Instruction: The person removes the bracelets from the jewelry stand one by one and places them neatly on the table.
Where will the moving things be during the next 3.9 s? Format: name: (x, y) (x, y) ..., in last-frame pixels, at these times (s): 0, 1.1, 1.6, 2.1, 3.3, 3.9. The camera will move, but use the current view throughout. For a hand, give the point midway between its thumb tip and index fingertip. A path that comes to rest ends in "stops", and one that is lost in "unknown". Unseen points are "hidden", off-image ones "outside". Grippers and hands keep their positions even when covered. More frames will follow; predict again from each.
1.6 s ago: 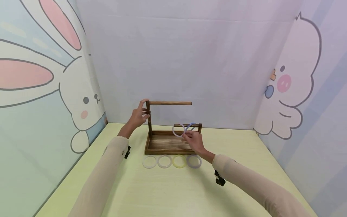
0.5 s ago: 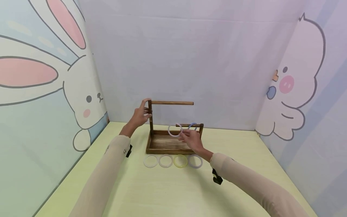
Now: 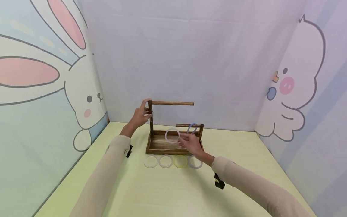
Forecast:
pale lavender bangle: (172, 136) (165, 158) (160, 165) (160, 169) (158, 173) (158, 174)
right hand: (178, 138) (170, 157) (166, 165) (164, 168) stops

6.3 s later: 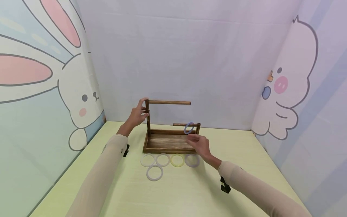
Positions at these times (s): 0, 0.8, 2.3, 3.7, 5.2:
blue bangle: (189, 128) (189, 128) (188, 127) (179, 128) (174, 133)
right hand: (187, 140) (186, 133) (186, 132) (182, 130) (179, 133)

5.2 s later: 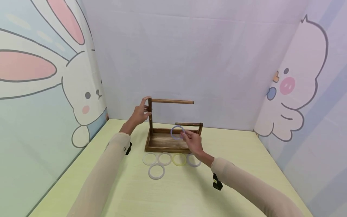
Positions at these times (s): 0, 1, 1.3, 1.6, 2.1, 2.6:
blue bangle: (178, 133) (176, 154) (174, 163) (174, 168) (173, 171) (172, 171)
right hand: (183, 133) (182, 154) (180, 163) (178, 168) (178, 170) (179, 170)

